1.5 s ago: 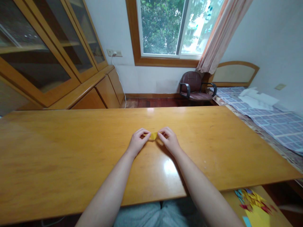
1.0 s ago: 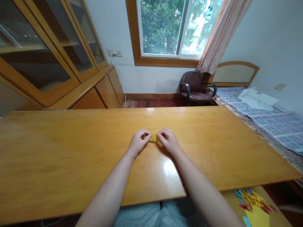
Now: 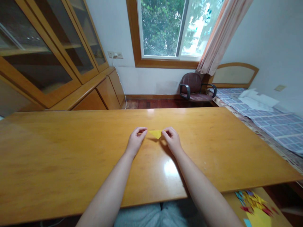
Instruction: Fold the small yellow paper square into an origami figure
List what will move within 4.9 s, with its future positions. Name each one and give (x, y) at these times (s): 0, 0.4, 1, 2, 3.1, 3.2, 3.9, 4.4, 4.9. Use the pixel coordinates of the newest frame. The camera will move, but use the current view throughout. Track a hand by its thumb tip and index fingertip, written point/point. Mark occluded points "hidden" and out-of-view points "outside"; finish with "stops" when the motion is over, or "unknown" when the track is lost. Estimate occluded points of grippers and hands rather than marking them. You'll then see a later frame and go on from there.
left hand: (146, 131)/(147, 131) (151, 134)/(151, 136) (148, 133)/(148, 136) (150, 135)/(150, 136) (151, 135)/(151, 137) (151, 135)/(150, 137) (148, 133)/(148, 135) (147, 133)/(147, 134) (146, 132)/(146, 133)

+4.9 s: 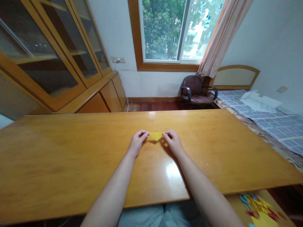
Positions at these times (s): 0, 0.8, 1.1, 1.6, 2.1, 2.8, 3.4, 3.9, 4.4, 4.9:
small yellow origami paper: (156, 136) (156, 135) (156, 136) (155, 137) (155, 137) (148, 132) (148, 135) stops
right hand: (164, 134)/(163, 137) (164, 134)/(164, 137) (163, 135)/(163, 137) (162, 135)/(162, 138) (161, 135)/(161, 137) (153, 130)/(153, 132) (152, 134)/(154, 138) (152, 136)/(152, 137) (155, 134)/(154, 135) (154, 133)/(153, 133)

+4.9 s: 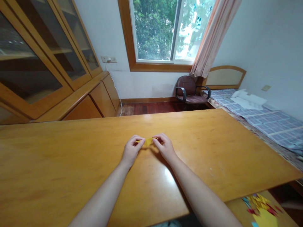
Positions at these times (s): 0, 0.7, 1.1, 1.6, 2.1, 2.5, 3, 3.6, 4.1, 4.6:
small yellow origami paper: (148, 142) (149, 138) (150, 135) (146, 137) (144, 138) (145, 139) (147, 140) stops
left hand: (144, 140)/(144, 142) (139, 137)/(140, 138) (143, 137)/(143, 135) (141, 137)/(141, 132) (140, 136)/(141, 132) (140, 136)/(141, 133) (143, 137)/(143, 134) (143, 137)/(143, 134) (144, 138)/(144, 135) (145, 139)/(145, 136)
right hand: (154, 140)/(152, 140) (159, 136)/(158, 139) (158, 137)/(155, 138) (152, 143)/(149, 141) (151, 144)/(147, 143) (153, 142)/(148, 140) (152, 141)/(150, 134) (153, 140)/(150, 135) (154, 141)/(151, 136) (154, 141)/(153, 134)

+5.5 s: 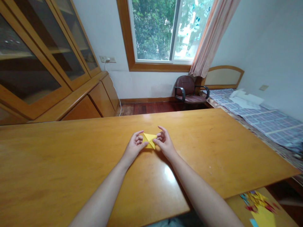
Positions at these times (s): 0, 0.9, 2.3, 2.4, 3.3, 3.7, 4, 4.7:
left hand: (148, 142)/(143, 132) (146, 141)/(147, 137) (147, 141)/(147, 142) (147, 141)/(147, 142) (146, 142)/(147, 142) (144, 139)/(144, 139) (145, 140)/(145, 140) (145, 140)/(140, 130)
right hand: (154, 140)/(158, 127) (153, 140)/(152, 134) (151, 142)/(150, 142) (151, 142)/(150, 142) (151, 142)/(150, 143) (153, 139)/(155, 131) stops

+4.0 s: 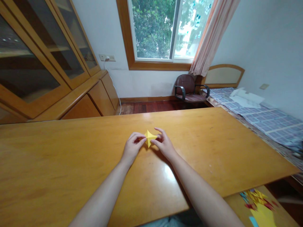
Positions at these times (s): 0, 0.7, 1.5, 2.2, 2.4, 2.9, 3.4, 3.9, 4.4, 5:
left hand: (145, 139)/(145, 139) (145, 139)/(140, 129) (145, 140)/(145, 139) (147, 141)/(147, 137) (147, 141)/(147, 139) (148, 141)/(145, 140) (149, 142)/(146, 134) (149, 142)/(147, 138) stops
right hand: (152, 141)/(155, 129) (154, 140)/(155, 130) (155, 140)/(153, 139) (155, 141)/(151, 139) (153, 141)/(151, 140) (152, 140)/(152, 142) (152, 140)/(155, 140) (153, 140)/(156, 133) stops

